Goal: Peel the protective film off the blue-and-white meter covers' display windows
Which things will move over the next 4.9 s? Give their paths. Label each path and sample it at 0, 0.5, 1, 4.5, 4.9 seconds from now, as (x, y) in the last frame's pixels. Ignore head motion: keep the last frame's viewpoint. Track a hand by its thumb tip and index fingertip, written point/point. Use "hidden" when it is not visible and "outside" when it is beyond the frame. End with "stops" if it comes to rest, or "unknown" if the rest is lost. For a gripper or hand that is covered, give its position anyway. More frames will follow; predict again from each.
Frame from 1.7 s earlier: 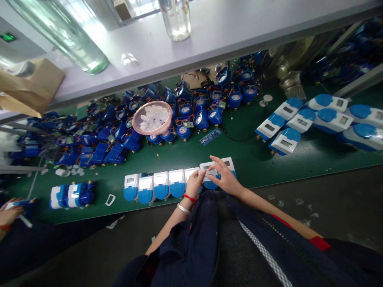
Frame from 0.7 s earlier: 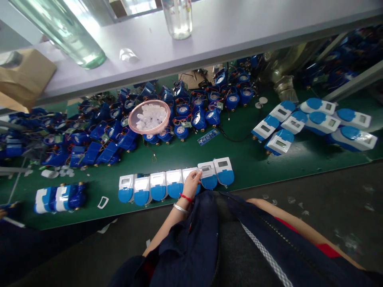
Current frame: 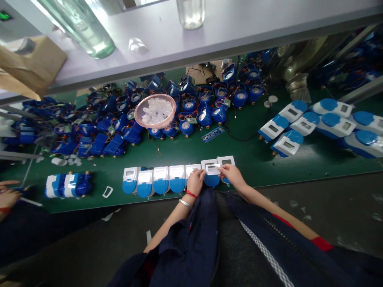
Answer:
left hand: (205, 172)/(206, 171) (201, 172)/(203, 163) (201, 172)/(203, 163) (226, 162)/(221, 164) (231, 163)/(228, 166)
right hand: (219, 168)/(220, 171) (215, 165)/(216, 166) (214, 164)/(215, 166) (271, 195)/(275, 196) (241, 168)/(240, 170)

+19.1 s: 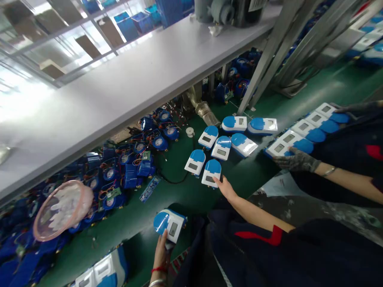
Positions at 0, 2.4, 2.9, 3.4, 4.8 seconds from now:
blue-and-white water meter: (169, 225) hidden hidden (145, 249) hidden
blue-and-white water meter: (211, 173) hidden (192, 171) stops
row of blue-and-white water meters: (96, 275) (96, 275) (96, 275) (96, 275) outside

